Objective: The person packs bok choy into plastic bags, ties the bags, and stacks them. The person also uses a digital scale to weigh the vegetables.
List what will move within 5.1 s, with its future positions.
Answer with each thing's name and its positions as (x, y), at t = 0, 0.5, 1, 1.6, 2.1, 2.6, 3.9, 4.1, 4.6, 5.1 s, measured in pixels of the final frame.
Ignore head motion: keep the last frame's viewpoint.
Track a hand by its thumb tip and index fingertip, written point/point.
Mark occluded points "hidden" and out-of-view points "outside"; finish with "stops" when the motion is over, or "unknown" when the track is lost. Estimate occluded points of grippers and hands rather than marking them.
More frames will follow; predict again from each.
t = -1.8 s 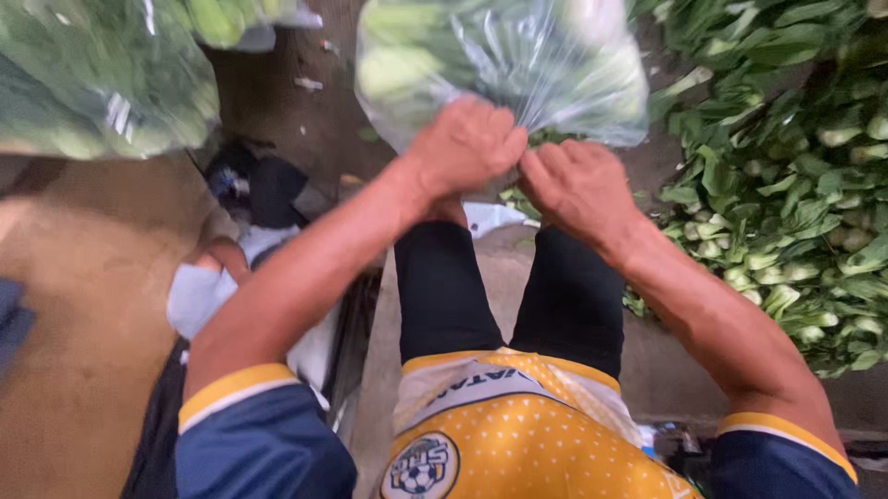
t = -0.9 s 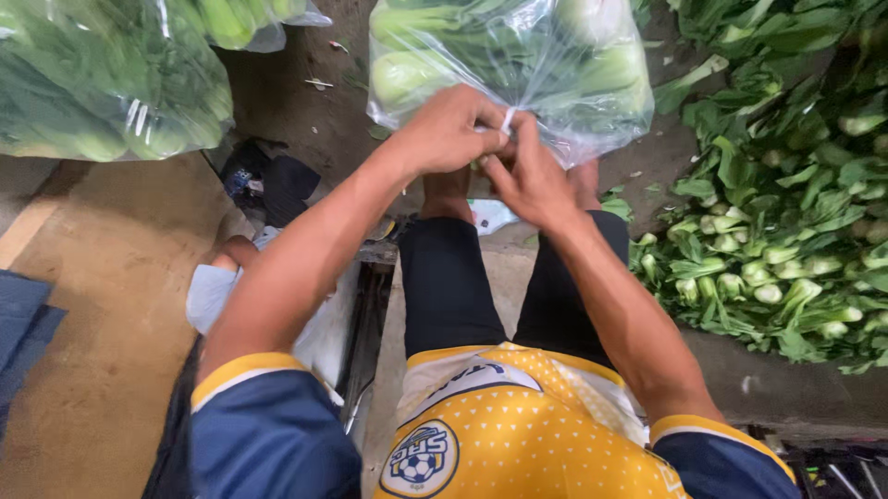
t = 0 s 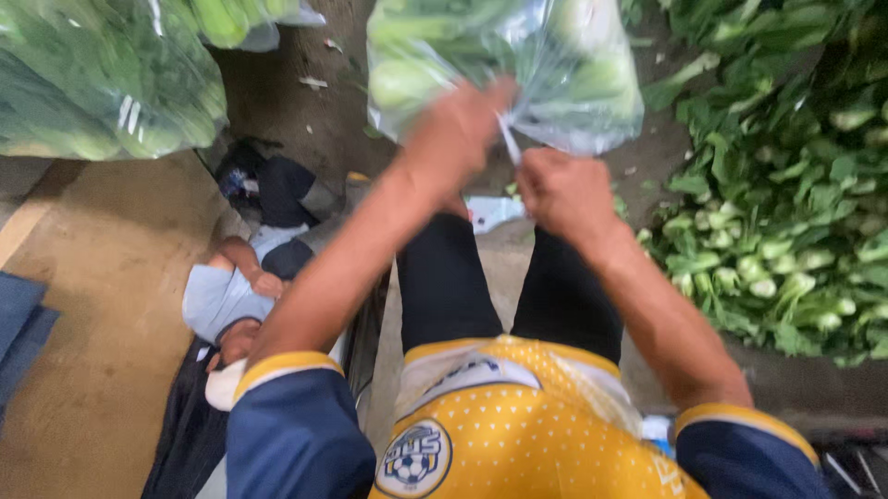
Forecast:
clear plastic bag of bok choy: (505, 62) (506, 61) (503, 84) outside outside outside outside outside outside outside
left hand: (483, 127)/(509, 93) (400, 123)/(406, 88) (419, 235)/(414, 242) (522, 153)/(503, 149) outside/(543, 7) outside outside outside outside outside
right hand: (516, 167)/(533, 175) (611, 129)/(621, 120) (635, 249)/(637, 268) (585, 142)/(531, 95) (526, 24)/outside (545, 2)/outside outside outside outside outside

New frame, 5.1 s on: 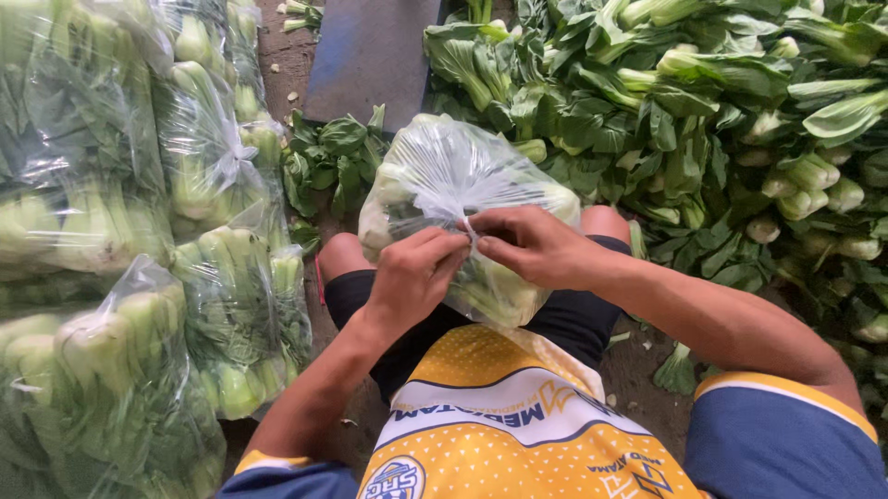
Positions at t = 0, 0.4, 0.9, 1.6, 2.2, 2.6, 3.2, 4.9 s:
clear plastic bag of bok choy: (468, 208) (464, 202) (457, 201) (457, 210) (464, 211) (477, 215) (463, 310) (474, 245)
left hand: (464, 251)/(466, 240) (464, 225)/(470, 235) (456, 208)/(460, 200) (459, 236)/(452, 227) (379, 188)/(366, 176) (380, 152)/(397, 134) (370, 261)/(406, 257) (459, 196)/(433, 172)
right hand: (475, 244)/(453, 228) (474, 249)/(462, 220) (470, 243)/(465, 222) (473, 236)/(481, 234) (568, 181)/(566, 180) (570, 197)/(554, 187) (537, 270)/(513, 267) (524, 215)/(490, 217)

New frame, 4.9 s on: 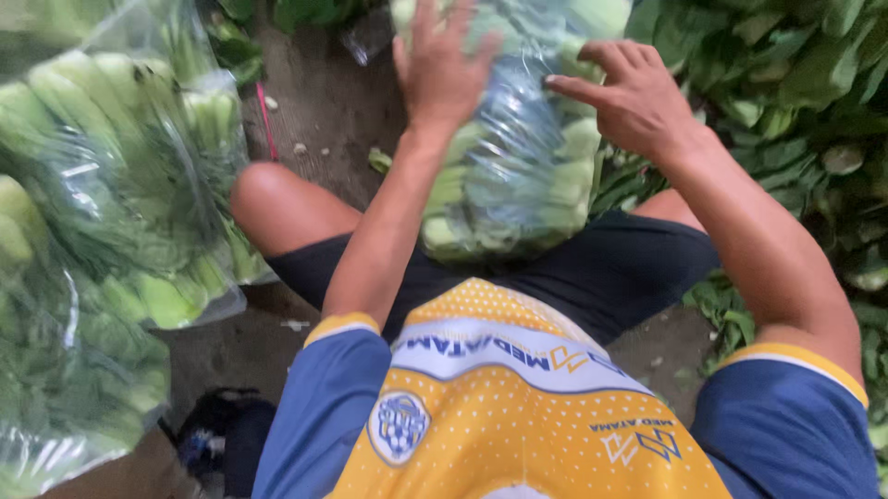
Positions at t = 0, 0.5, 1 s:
clear plastic bag of bok choy: (513, 125) (516, 146) (515, 147)
right hand: (600, 89)/(548, 82) (502, 208)/(467, 208) (549, 152)/(527, 127)

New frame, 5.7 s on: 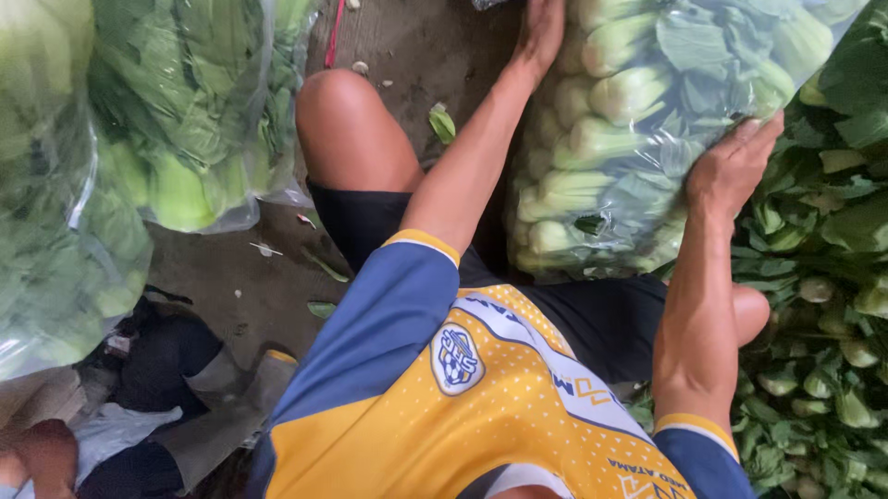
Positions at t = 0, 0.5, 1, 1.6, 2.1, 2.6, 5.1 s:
clear plastic bag of bok choy: (652, 125) (655, 129) (649, 132) (635, 151) (633, 165) (613, 196) (613, 132)
right hand: (766, 87)/(804, 61) (769, 95)/(800, 70) (768, 99)/(793, 68) (760, 106)/(797, 79) (758, 115)/(797, 87) (746, 145)/(712, 132) (693, 168)/(676, 150)

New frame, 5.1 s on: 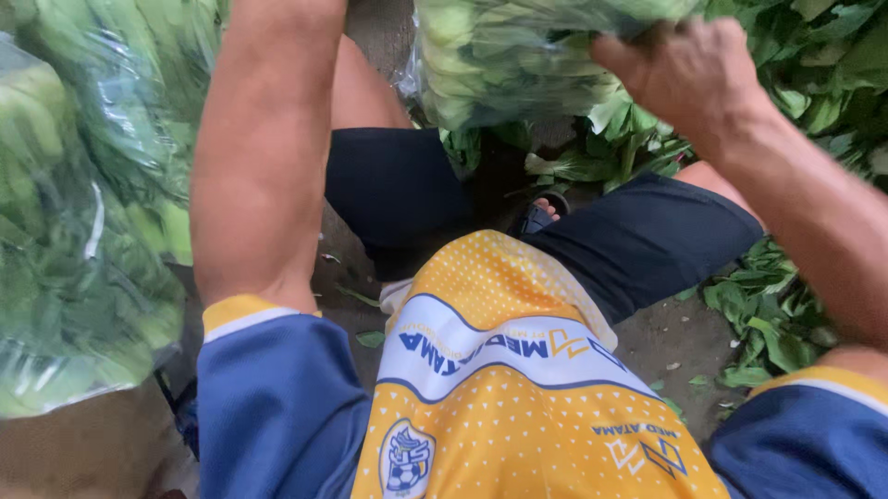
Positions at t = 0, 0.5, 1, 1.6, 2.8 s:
clear plastic bag of bok choy: (534, 53) (534, 62) outside outside hidden
right hand: (627, 52)/(600, 42) (496, 109)/(453, 86) (659, 32)/(655, 28) outside unknown

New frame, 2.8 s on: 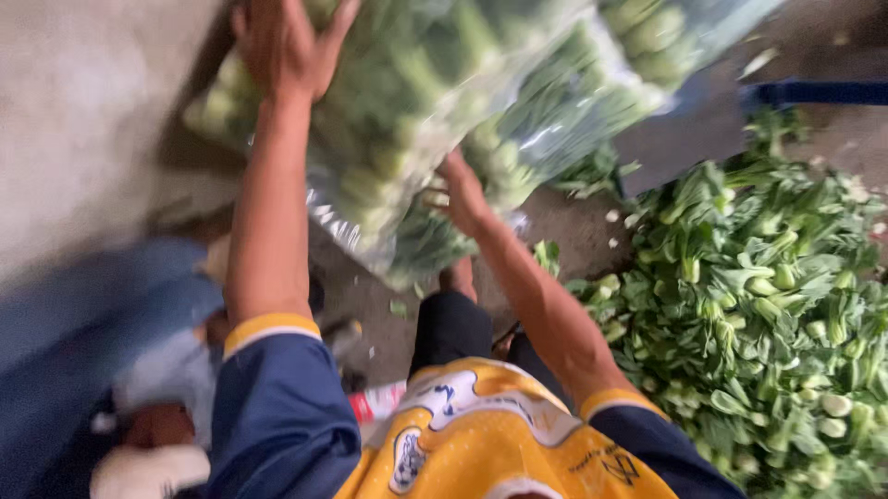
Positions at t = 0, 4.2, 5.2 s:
left hand: (352, 8)/outside outside (620, 494)/(617, 487)
right hand: (448, 136)/(428, 137) outside (428, 448)/(427, 441)

